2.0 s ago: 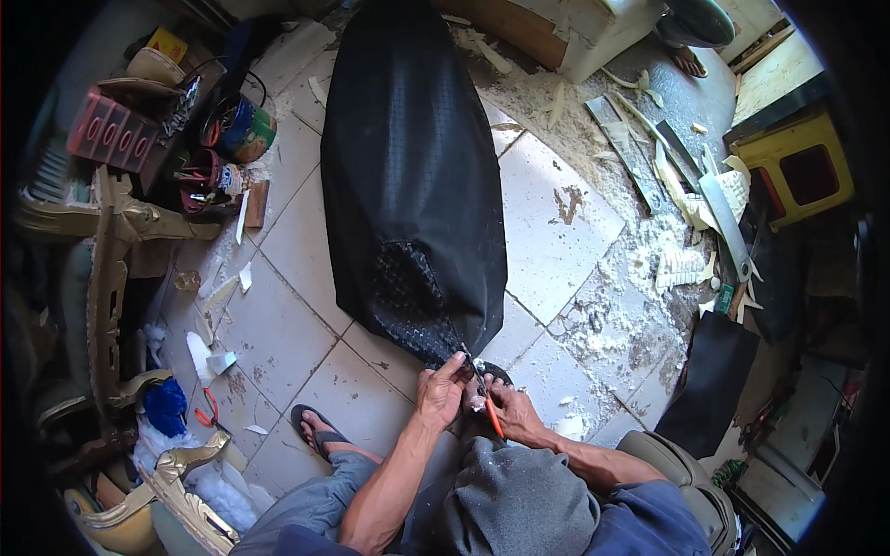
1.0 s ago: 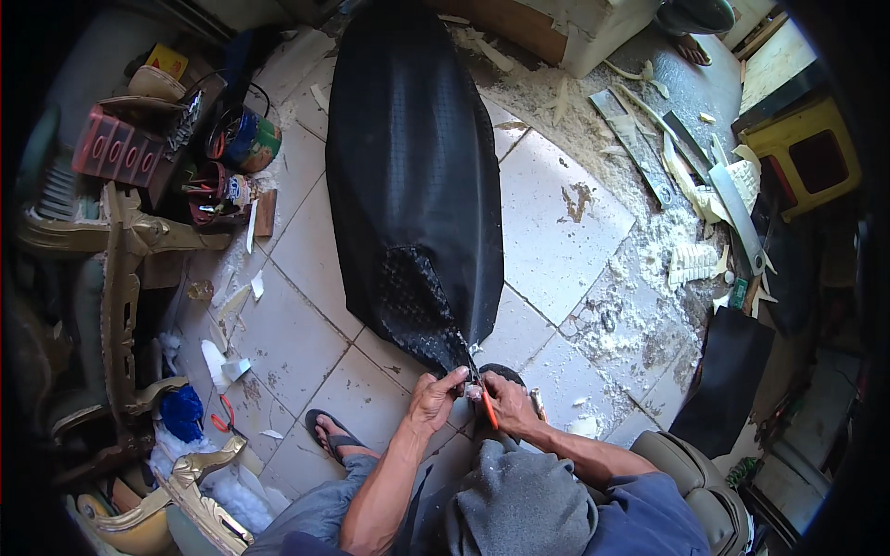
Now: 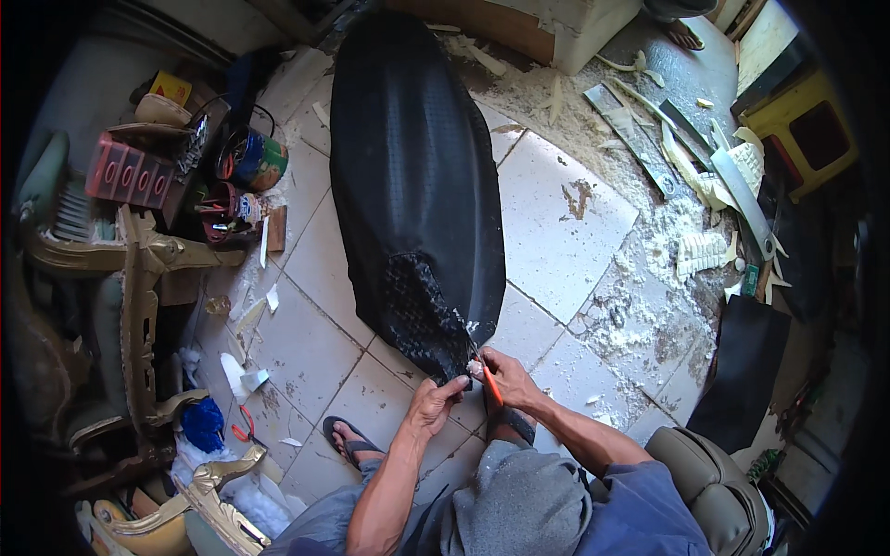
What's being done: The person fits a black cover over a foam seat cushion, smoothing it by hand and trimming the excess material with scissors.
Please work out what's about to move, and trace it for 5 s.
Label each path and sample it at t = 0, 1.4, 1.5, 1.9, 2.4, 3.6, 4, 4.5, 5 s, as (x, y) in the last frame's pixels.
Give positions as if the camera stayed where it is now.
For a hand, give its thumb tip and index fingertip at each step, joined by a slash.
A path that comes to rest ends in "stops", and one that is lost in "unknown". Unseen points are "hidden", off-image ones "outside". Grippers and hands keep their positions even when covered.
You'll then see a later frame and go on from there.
orange-handled scissors: (484, 370) (471, 330) (469, 320) (473, 313) (477, 293) (456, 249) (454, 235) (439, 238) (407, 246)
left hand: (467, 380)/(467, 375) (458, 386)/(458, 378) (458, 386)/(459, 379) (459, 392)/(462, 383) (460, 394)/(466, 383) (465, 404)/(474, 395) (470, 403)/(479, 391) (470, 410)/(480, 397) (464, 417)/(472, 413)
right hand: (470, 367)/(481, 370) (455, 326)/(463, 335) (455, 320)/(462, 330) (459, 314)/(462, 326) (466, 299)/(477, 311) (445, 262)/(478, 264) (442, 253)/(478, 241) (422, 257)/(470, 244) (391, 265)/(447, 248)

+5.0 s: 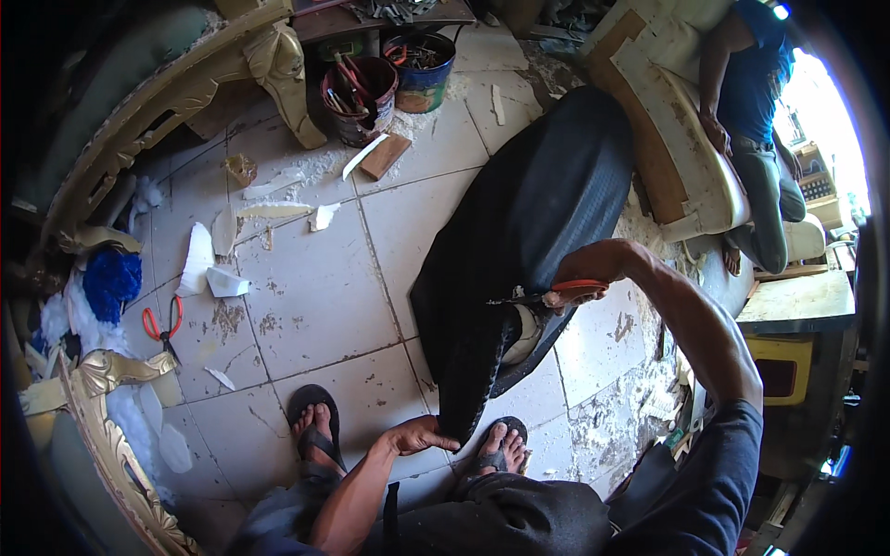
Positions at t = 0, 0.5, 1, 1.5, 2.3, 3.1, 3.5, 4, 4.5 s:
orange-handled scissors: (553, 293) (556, 302) (553, 300) (545, 307) (512, 337) (455, 395) (461, 419) (510, 431) (502, 432)
black seat cover: (528, 229) (531, 228) (524, 231) (514, 239) (505, 247) (513, 254) (516, 259) (529, 261) (532, 263)
black patterned cover offcut: hidden hidden hidden hidden hidden (496, 407) (510, 432) (478, 445) (477, 447)
left hand: (458, 448)/(459, 445) (455, 340)/(432, 321) (511, 338)/(510, 332) (513, 359)/(516, 347) (526, 387)/(527, 370) (543, 437)/(552, 411) (548, 459)/(559, 441) (543, 466)/(546, 464) (536, 470)/(537, 466)
right hand: (547, 303)/(571, 314) (551, 306)/(571, 327) (555, 314)/(582, 313) (557, 309)/(562, 310) (523, 339)/(543, 330) (456, 403)/(489, 379) (467, 425)/(493, 409) (513, 437)/(538, 432) (504, 433)/(523, 434)

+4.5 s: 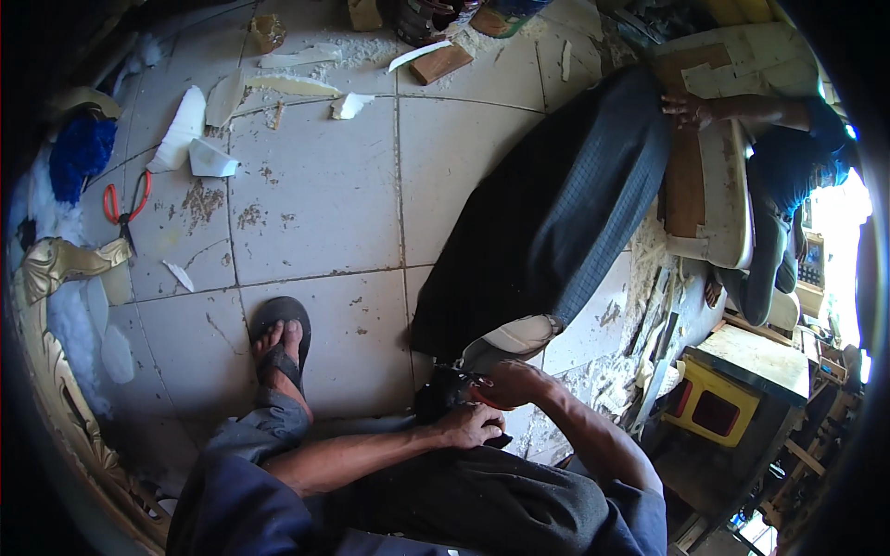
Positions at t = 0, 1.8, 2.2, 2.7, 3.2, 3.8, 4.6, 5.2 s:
orange-handled scissors: (476, 388) (543, 425) stops
black seat cover: (547, 222) (603, 212) (614, 218) (609, 220) (581, 215) (566, 214) (568, 222) (541, 225)
beige foam seat cushion: (515, 338) (515, 338) (515, 338) (515, 338) (515, 338) (515, 338) (515, 338) (458, 367)
black patterned cover offcut: (445, 398) (426, 376) stops
left hand: (500, 434)/(500, 429) (465, 305)/(473, 287) (504, 268)/(514, 257) (487, 283)/(500, 275) (474, 333)/(463, 308) (451, 317)/(430, 312) (419, 314)/(406, 304) (378, 337)/(370, 317)
right hand: (477, 389)/(493, 393) (542, 344)/(552, 332) (519, 336)/(528, 322) (539, 343)/(559, 325) (503, 349)/(526, 336) (486, 346)/(502, 350) (502, 355)/(510, 347) (449, 376)/(452, 368)

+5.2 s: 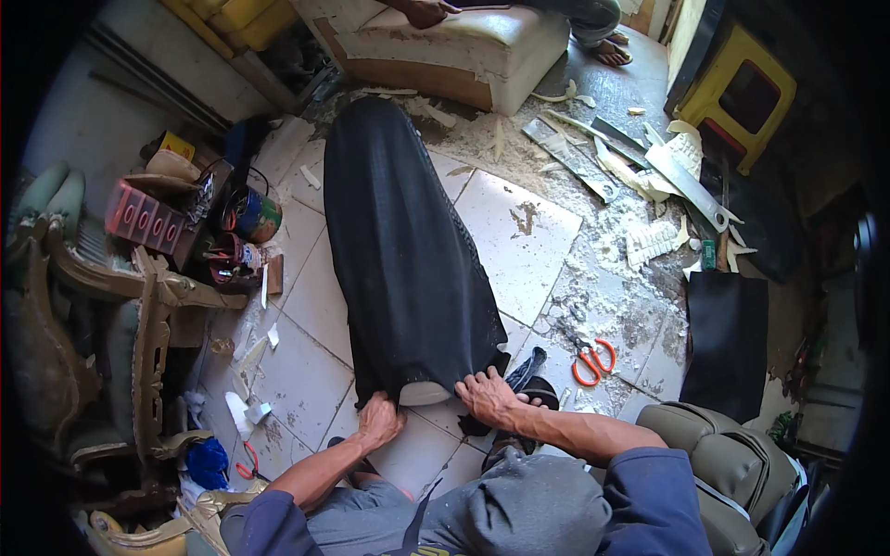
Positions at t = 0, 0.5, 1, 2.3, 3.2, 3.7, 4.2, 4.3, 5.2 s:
black seat cover: (403, 257) (399, 277) (401, 264) (401, 256) (398, 259) (394, 250) (391, 249) (402, 249) (397, 254)
beige foam seat cushion: (424, 393) (438, 413) (424, 400) hidden hidden hidden hidden hidden hidden
left hand: (401, 416)/(389, 410) (428, 443)/(413, 443) (397, 381)/(388, 401) (324, 296)/(334, 311) (358, 235)/(347, 206) (431, 345)/(453, 308) (353, 141)/(342, 122) (395, 172)/(392, 142) (417, 277)/(423, 242)
right hand: (469, 397)/(469, 390) (473, 408)/(488, 391) (455, 409)/(463, 401) (491, 235)/(498, 256) (461, 240)/(472, 255) (460, 242)/(472, 258) (454, 243)/(466, 259) (461, 246)/(474, 264) (457, 237)/(468, 252)

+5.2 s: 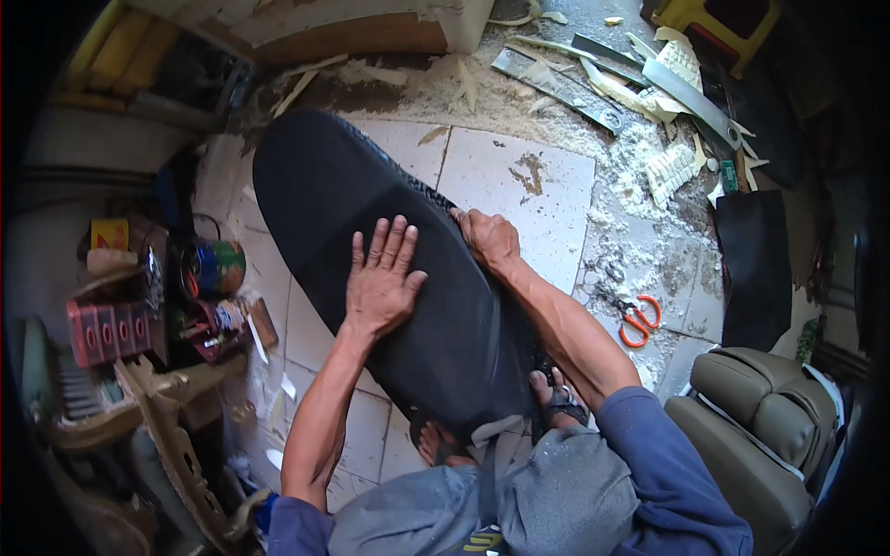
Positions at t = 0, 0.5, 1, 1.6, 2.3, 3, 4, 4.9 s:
orange-handled scissors: (630, 314) (630, 314) (630, 314) (630, 314) (631, 308) (565, 328) (518, 382) (493, 375)
black seat cover: (392, 264) (393, 273) (375, 239) (372, 231) (374, 228) (349, 221) (357, 215) (349, 218)
beige foam seat cushion: hidden (498, 431) (457, 374) (444, 348) (364, 342) stops
left hand: (426, 288)/(420, 245) (482, 397)/(477, 358) (418, 322)/(422, 289) (387, 351)/(367, 333) (459, 370)/(457, 361) (422, 344)/(408, 335) (458, 365)/(457, 365) (460, 374)/(462, 373)
right hand: (453, 219)/(470, 230) (483, 250)/(495, 224) (455, 283)/(464, 245) (485, 333)/(483, 298) (630, 311)/(639, 287) (559, 334)/(568, 320) (509, 385)/(532, 380) (489, 377)/(507, 380)

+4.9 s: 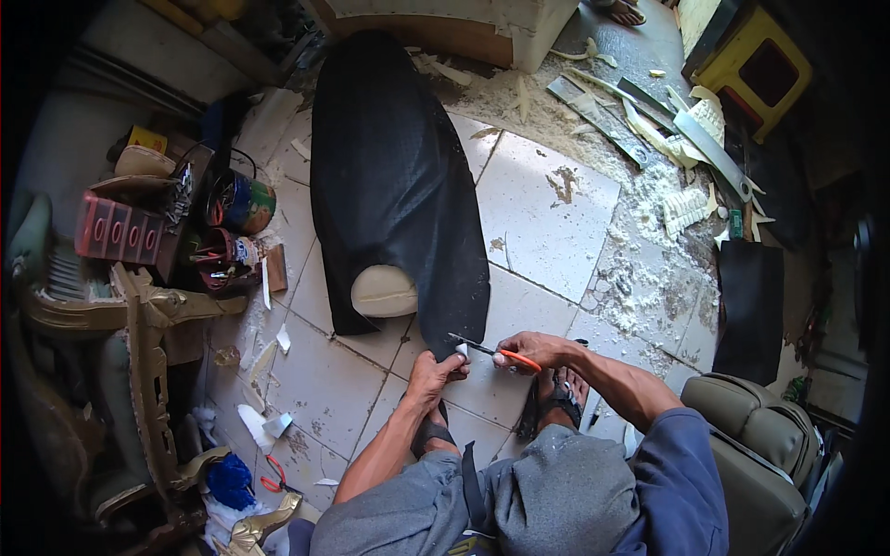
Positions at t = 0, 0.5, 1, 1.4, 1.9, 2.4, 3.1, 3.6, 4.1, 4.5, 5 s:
orange-handled scissors: (501, 354) (514, 359) (514, 354) (509, 346) (506, 349) (505, 350) (494, 352) (493, 349) (486, 342) (471, 332) (462, 325)
left hand: (463, 355)/(464, 356) (457, 357)/(459, 358) (454, 356)/(456, 356) (448, 355)/(452, 355) (448, 356)/(451, 355) (453, 358)/(456, 358) (460, 360)/(461, 359) (467, 364)/(466, 363) (473, 371)/(473, 370) (474, 377)/(472, 375) (474, 387)/(472, 385)
right hand: (494, 359)/(507, 370) (506, 361)/(516, 374) (506, 357)/(516, 369) (504, 353)/(506, 361) (502, 360)/(509, 365) (498, 361)/(513, 367) (486, 362)/(502, 368) (481, 355)/(489, 364) (474, 348)/(478, 355) (460, 340)/(463, 346) (453, 328)/(458, 340)

